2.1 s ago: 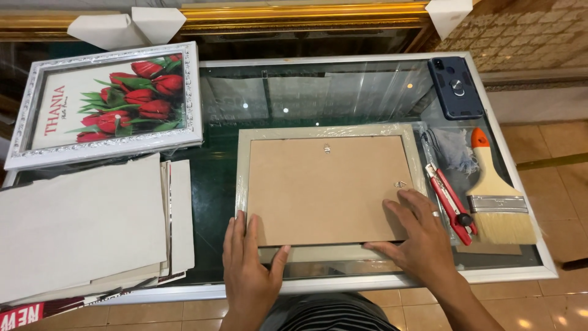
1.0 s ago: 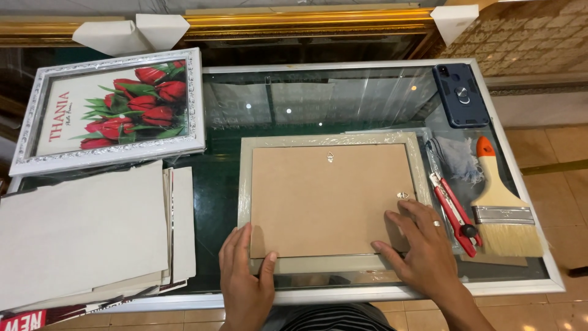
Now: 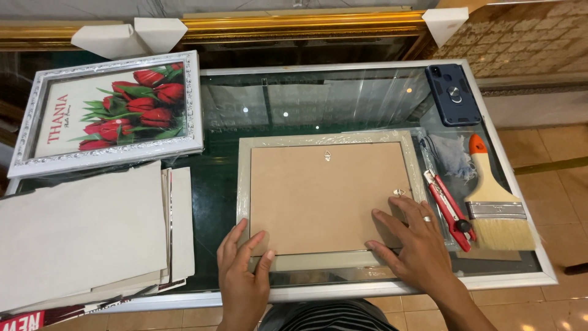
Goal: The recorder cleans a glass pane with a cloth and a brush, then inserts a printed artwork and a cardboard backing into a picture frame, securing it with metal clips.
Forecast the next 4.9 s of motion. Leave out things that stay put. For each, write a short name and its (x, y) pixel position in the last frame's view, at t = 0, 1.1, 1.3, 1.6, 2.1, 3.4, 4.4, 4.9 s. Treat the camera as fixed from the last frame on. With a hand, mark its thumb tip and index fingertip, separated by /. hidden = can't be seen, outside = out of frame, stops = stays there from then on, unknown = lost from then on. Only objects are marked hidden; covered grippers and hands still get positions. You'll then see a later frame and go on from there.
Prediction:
left hand: (271, 255)/(264, 236) (258, 232)/(253, 208) (271, 190)/(253, 159) (276, 186)/(262, 153) (284, 166)/(283, 137) (254, 197)/(244, 203) (274, 256)/(276, 256) (251, 207)/(244, 206)
right hand: (368, 245)/(375, 216) (286, 281)/(273, 251) (284, 285)/(273, 258) (283, 279)/(273, 252) (307, 262)/(294, 220) (411, 183)/(417, 189) (393, 250)/(389, 251) (407, 197)/(415, 203)

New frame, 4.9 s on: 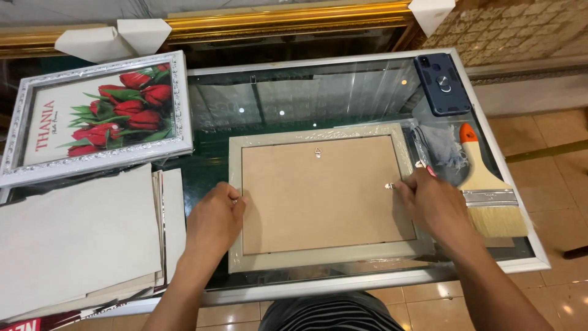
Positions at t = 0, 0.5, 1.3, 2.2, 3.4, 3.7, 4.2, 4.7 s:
white picture frame with night building print: (325, 195) (325, 195) (325, 195) (325, 195) (330, 95) (340, 180) (340, 184) (329, 192)
brown cardboard backing board: (325, 195) (325, 195) (325, 195) (325, 195) (330, 99) hidden hidden hidden
left hand: (244, 204)/(236, 203) (246, 175)/(248, 173) (269, 139)/(271, 138) (258, 243)/(263, 245) (237, 147)/(190, 131) (205, 156)/(200, 172) (190, 156)/(200, 178) (204, 174)/(184, 180)
right hand: (400, 187)/(409, 193) (400, 163)/(401, 166) (373, 131)/(372, 131) (391, 234)/(383, 229) (419, 131)/(462, 103) (426, 160)/(444, 139) (446, 159)/(460, 164) (442, 156)/(447, 145)

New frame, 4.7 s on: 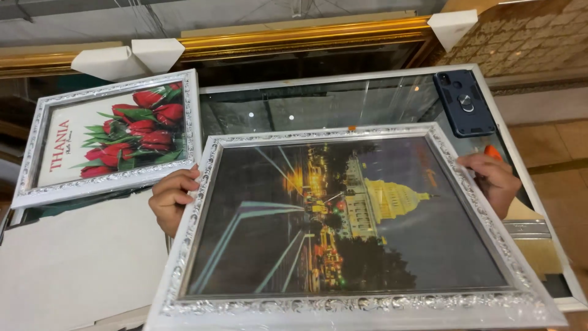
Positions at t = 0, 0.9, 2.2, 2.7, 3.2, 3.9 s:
white picture frame with night building print: (340, 219) (331, 116) (101, 128) (106, 127) (110, 132) (110, 132)
brown cardboard backing board: hidden (331, 116) (101, 128) (106, 127) (110, 132) (110, 132)
left hand: (210, 197)/(189, 204) (200, 211)/(248, 180) (101, 165)/(111, 167) (104, 167)/(122, 179) (315, 154)/(291, 131) (322, 150)/(298, 130)
right hand: (460, 179)/(464, 167) (457, 151)/(429, 163) (432, 280)/(424, 281) (430, 267)/(414, 274) (425, 255)/(411, 272) (431, 260)/(424, 263)

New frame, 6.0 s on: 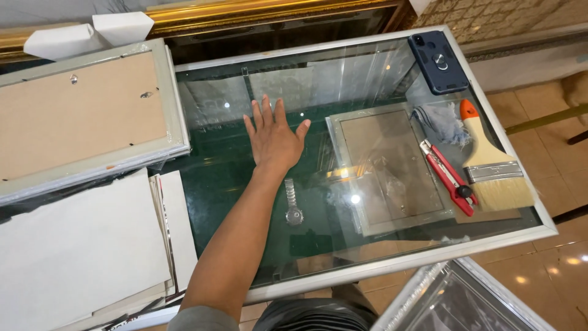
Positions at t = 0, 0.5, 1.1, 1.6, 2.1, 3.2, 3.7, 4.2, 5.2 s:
white picture frame with gray print: hidden hidden (460, 169) (346, 190) (324, 189) stops
left hand: (307, 119)/(278, 103) (305, 120)/(276, 102) (334, 155)/(333, 119) (213, 213)/(205, 188) (222, 223)/(225, 183) (217, 228)/(228, 193) (209, 204)/(220, 182) (256, 147)/(253, 144) (258, 147)/(254, 146)

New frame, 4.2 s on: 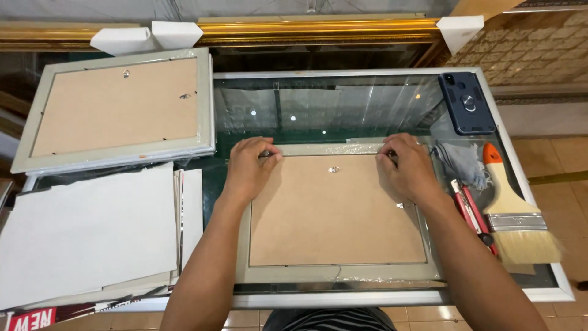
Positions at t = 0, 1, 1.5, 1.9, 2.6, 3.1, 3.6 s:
red utility knife: (472, 214) (472, 214) (472, 214) (472, 214) (472, 214) (460, 208) (372, 233)
left hand: (278, 161)/(276, 157) (280, 161)/(277, 160) (254, 180)/(240, 172) (250, 208)/(242, 196) (250, 207)/(241, 194) (254, 204)/(234, 172) (246, 160)/(243, 152)
right hand: (380, 161)/(382, 157) (378, 161)/(381, 159) (425, 171)/(425, 167) (407, 201)/(411, 194) (412, 198)/(411, 188) (458, 228)/(464, 197) (382, 219)/(372, 182)

